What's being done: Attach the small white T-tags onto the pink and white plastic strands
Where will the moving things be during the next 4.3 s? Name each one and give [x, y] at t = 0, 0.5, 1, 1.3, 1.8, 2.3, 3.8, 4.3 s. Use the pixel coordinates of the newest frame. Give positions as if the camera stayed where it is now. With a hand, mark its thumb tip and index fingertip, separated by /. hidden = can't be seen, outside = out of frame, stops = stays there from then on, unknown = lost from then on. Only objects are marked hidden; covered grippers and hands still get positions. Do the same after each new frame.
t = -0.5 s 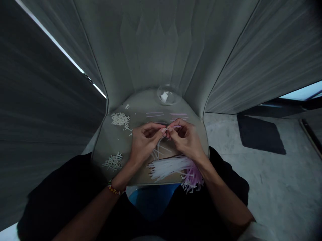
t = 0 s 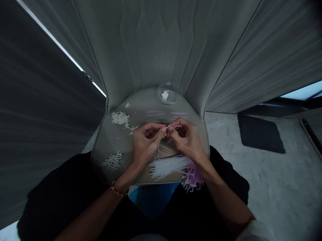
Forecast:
left hand: [168, 130]/[167, 128] [168, 129]/[167, 126] [168, 129]/[167, 126] [168, 129]/[167, 126] [168, 129]/[167, 127] [168, 129]/[166, 129] [167, 131]/[169, 126] [166, 136]/[165, 132]
right hand: [166, 128]/[168, 129] [167, 125]/[169, 128] [166, 127]/[169, 128] [166, 127]/[168, 129] [166, 127]/[168, 130] [165, 128]/[168, 130] [165, 132]/[167, 133] [164, 137]/[166, 138]

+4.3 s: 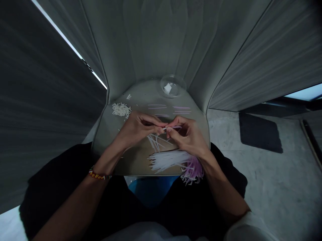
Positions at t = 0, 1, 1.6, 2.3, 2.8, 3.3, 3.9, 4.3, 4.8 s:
short pink plastic tube: hidden hidden hidden [166, 120] hidden hidden hidden hidden [158, 116]
left hand: [168, 129]/[167, 125] [167, 129]/[165, 128] [168, 126]/[168, 122] [168, 123]/[168, 118] [168, 126]/[168, 119] [168, 128]/[167, 125] [166, 130]/[164, 126] [166, 128]/[165, 124] [154, 115]/[154, 104]
right hand: [166, 129]/[168, 131] [165, 131]/[168, 133] [165, 127]/[166, 129] [168, 123]/[170, 122] [166, 125]/[167, 123] [166, 129]/[169, 129] [163, 132]/[166, 131] [163, 130]/[166, 130] [171, 127]/[168, 122]

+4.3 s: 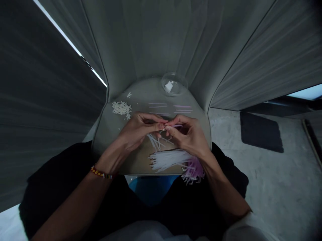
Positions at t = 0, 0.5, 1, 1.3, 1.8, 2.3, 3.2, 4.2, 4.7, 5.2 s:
pink and white plastic strand: [166, 129] [168, 122] [166, 121] [164, 130] [167, 133] [166, 136] [164, 117] [156, 114] stops
small white T-tag: hidden hidden hidden hidden hidden hidden [167, 98] [171, 82] stops
left hand: [168, 127]/[167, 123] [155, 114]/[155, 102] [150, 117]/[155, 112] [169, 127]/[174, 119] [168, 132]/[178, 130] [174, 131]/[177, 133] [165, 116]/[169, 117] [161, 110]/[164, 112] stops
right hand: [164, 129]/[167, 129] [173, 126]/[169, 121] [174, 124]/[169, 122] [169, 128]/[161, 127] [136, 101]/[129, 101] [129, 107]/[131, 109] [167, 100]/[171, 108] [173, 82]/[172, 83] [173, 83]/[173, 84] [175, 84]/[175, 87]

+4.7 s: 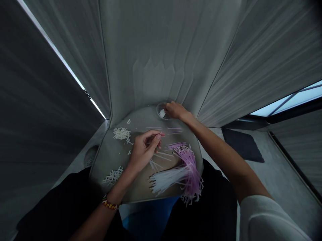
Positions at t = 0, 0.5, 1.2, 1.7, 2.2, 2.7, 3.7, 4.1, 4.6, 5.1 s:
pink and white plastic strand: [158, 137] [158, 138] [164, 143] [166, 145] stops
small white T-tag: [165, 110] [166, 110] [171, 141] [171, 143] [171, 143] [170, 143] stops
left hand: [162, 135]/[164, 135] [161, 135]/[163, 136] [165, 143]/[168, 144] [167, 144]/[168, 146] [168, 144]/[170, 145] [168, 145]/[170, 145] [168, 145]/[171, 145] [169, 146]/[172, 145] [168, 146]/[170, 146] [167, 145]/[169, 146]
right hand: [166, 111]/[166, 111] [168, 111]/[168, 114] [172, 142]/[169, 151] [171, 145]/[171, 153] [171, 143]/[172, 152] [171, 145]/[172, 153] [171, 145]/[172, 154] [171, 145]/[173, 154] [170, 146]/[173, 155] [169, 146]/[175, 155]

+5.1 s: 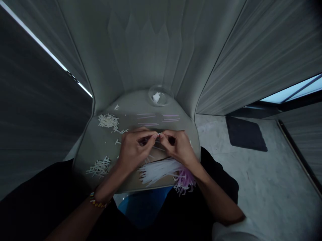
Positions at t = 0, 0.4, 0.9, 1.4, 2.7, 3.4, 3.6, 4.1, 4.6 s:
pink and white plastic strand: [156, 137] [157, 137] [157, 137] [157, 135] [157, 137] [165, 133] [171, 137] [196, 184] [194, 176]
small white T-tag: [159, 134] [159, 133] [158, 134] [159, 132] [158, 134] [177, 128] [186, 135] hidden hidden
left hand: [157, 136]/[159, 136] [157, 135]/[159, 136] [156, 137]/[160, 137] [156, 134]/[162, 133] [154, 138]/[158, 140] [155, 135]/[161, 132] [157, 136]/[162, 131] [183, 168]/[189, 171] unknown
right hand: [160, 136]/[166, 147] [160, 137]/[164, 146] [158, 138]/[162, 147] [161, 134]/[162, 144] [158, 137]/[161, 146] [179, 129]/[173, 139] [187, 138]/[177, 146] [204, 192]/[198, 204] [200, 187]/[195, 195]

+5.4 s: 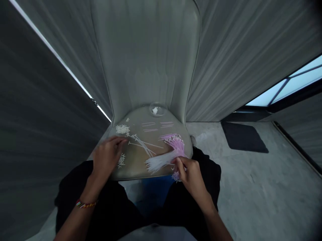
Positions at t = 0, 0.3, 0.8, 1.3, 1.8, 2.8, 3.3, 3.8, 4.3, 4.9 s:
white strand with T-shaped end: [147, 145] [146, 143] [145, 141] [161, 115] [168, 107] [177, 103] [178, 104] [180, 103] [181, 104] [174, 108]
left hand: [126, 142]/[127, 142] [133, 126]/[137, 125] [131, 126]/[135, 125] [142, 116]/[146, 117] [138, 121]/[140, 122] [122, 119]/[122, 120] [134, 123]/[136, 124] [150, 122]/[151, 123] [142, 117]/[145, 118] [151, 123]/[151, 125]
right hand: [177, 160]/[172, 165] [144, 142]/[141, 140] [143, 136]/[143, 136] [157, 107]/[156, 105] [168, 98]/[167, 99] [179, 96]/[178, 96] [181, 96]/[180, 95] [183, 95]/[182, 95] [186, 95]/[184, 95] [178, 99]/[178, 97]

